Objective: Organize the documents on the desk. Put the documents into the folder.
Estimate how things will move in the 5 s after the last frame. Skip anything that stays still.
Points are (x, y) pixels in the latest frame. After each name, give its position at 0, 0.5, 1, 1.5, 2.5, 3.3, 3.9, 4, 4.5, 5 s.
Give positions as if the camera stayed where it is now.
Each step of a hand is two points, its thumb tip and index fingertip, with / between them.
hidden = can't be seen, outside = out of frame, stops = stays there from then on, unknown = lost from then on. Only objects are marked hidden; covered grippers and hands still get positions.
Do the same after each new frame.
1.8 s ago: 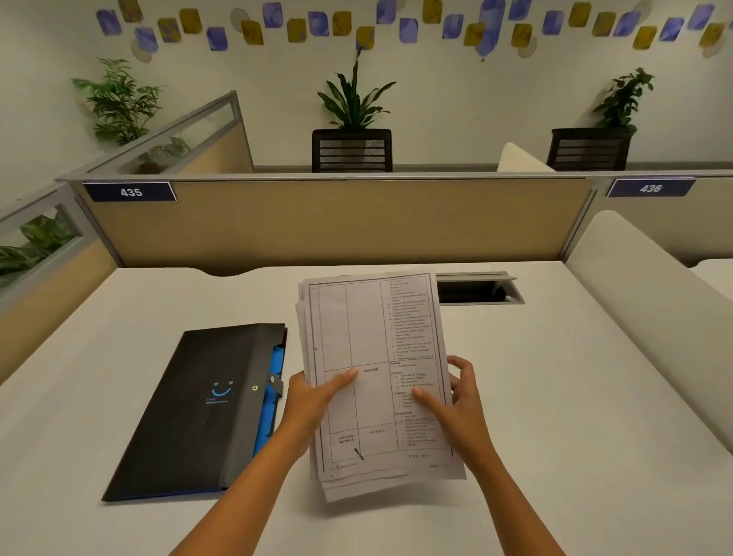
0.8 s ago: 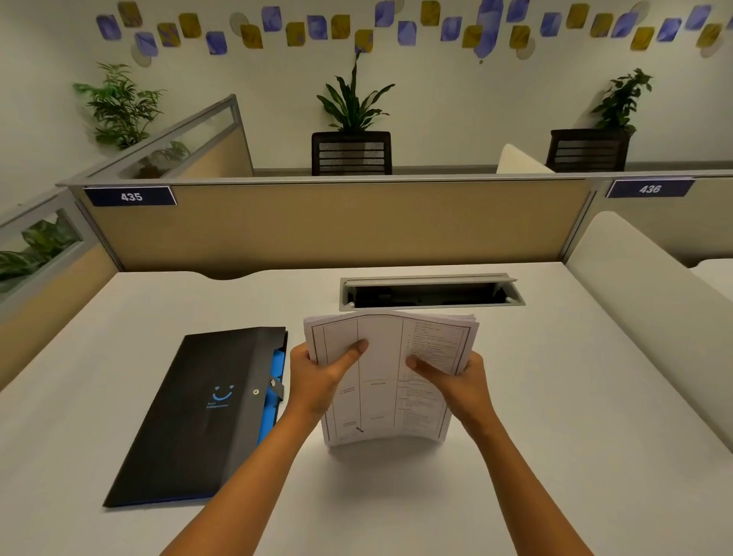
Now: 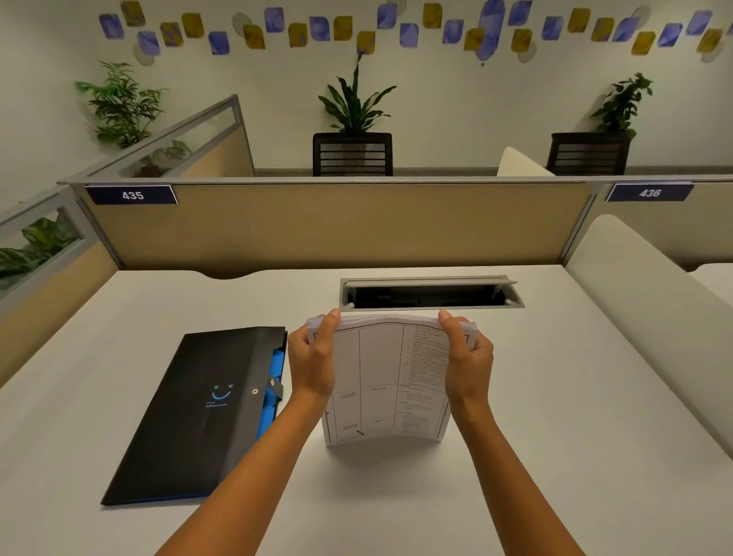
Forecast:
stack of printed documents: (389, 378) (387, 377) (386, 376) (392, 377) (380, 420) (423, 413) (434, 416) (434, 416) (436, 415) (439, 412)
black folder with blue dividers: (208, 410) (208, 410) (208, 410) (208, 410) (208, 410) (208, 410) (210, 410) (211, 409) (239, 414) (259, 420)
left hand: (330, 307)/(340, 327) (368, 361)/(350, 341) (368, 376)/(347, 356) (371, 386)/(354, 367) (366, 452)/(359, 432) (280, 394)/(256, 377) (264, 418)/(215, 399) (255, 420)/(221, 399) (264, 420)/(262, 419) (263, 416)/(267, 394)
right hand: (449, 316)/(435, 334) (403, 376)/(415, 352) (402, 389)/(413, 367) (404, 406)/(417, 380) (398, 454)/(403, 440) (457, 421)/(459, 418) (467, 425)/(469, 424) (466, 426)/(469, 425) (465, 424)/(474, 422) (375, 391)/(379, 374)

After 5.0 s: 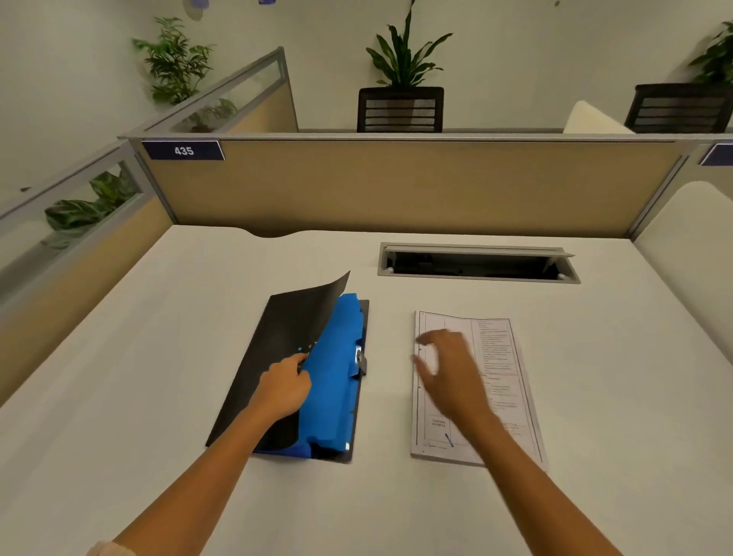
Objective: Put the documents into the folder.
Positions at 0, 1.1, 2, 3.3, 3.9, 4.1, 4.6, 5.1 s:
stack of printed documents: (479, 381) (479, 381) (469, 385) (449, 377) (409, 375) (403, 376) (400, 383) (409, 364)
black folder with blue dividers: (298, 371) (310, 378) (320, 379) (318, 380) (323, 386) (323, 387) (348, 393) (366, 397)
left hand: (301, 368)/(305, 348) (323, 380)/(328, 319) (327, 380)/(334, 324) (324, 378)/(330, 322) (353, 382)/(344, 330) (353, 389)/(348, 341) (377, 387)/(371, 345) (394, 391)/(390, 352)
right hand: (411, 355)/(416, 339) (326, 406)/(325, 388) (479, 398)/(537, 395) (498, 374)/(493, 373) (455, 359)/(456, 353) (450, 361)/(452, 355) (419, 368)/(426, 362) (384, 385)/(398, 374)

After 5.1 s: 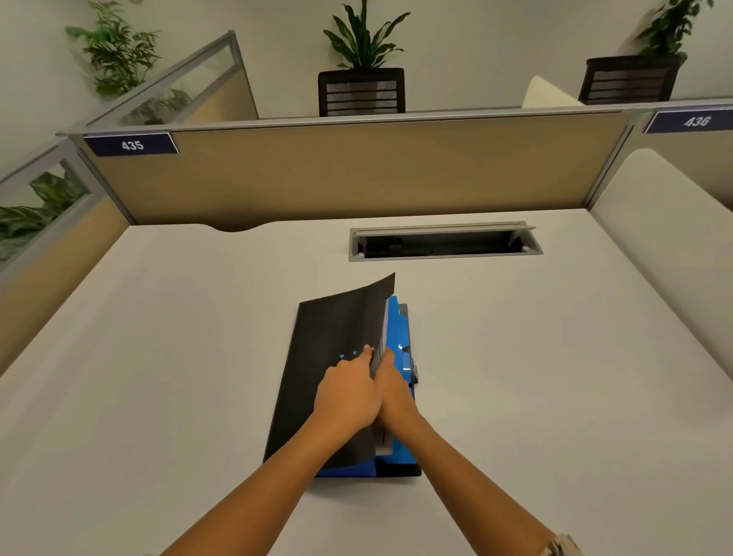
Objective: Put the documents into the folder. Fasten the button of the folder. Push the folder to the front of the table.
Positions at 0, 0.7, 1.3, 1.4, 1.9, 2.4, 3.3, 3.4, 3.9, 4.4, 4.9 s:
black folder with blue dividers: (341, 381) (350, 383) (349, 382) (349, 382) (350, 382) (349, 382) (350, 380) (350, 380) (348, 382) (324, 319) (292, 272)
left hand: (369, 372)/(363, 335) (410, 396)/(387, 371) (394, 407)/(381, 370) (393, 406)/(380, 370) (394, 407)/(380, 370) (394, 407)/(380, 370) (379, 395)/(362, 359) (359, 382)/(337, 349) (338, 384)/(286, 365) (296, 347)/(277, 348) (277, 305)/(240, 297)
right hand: (360, 367)/(374, 355) (416, 372)/(419, 357) (395, 367)/(395, 360) (393, 368)/(395, 359) (388, 369)/(403, 359) (387, 367)/(409, 358) (415, 369)/(429, 359) (411, 373)/(430, 361) (378, 398)/(394, 384) (360, 337)/(374, 318) (329, 302)/(338, 275)

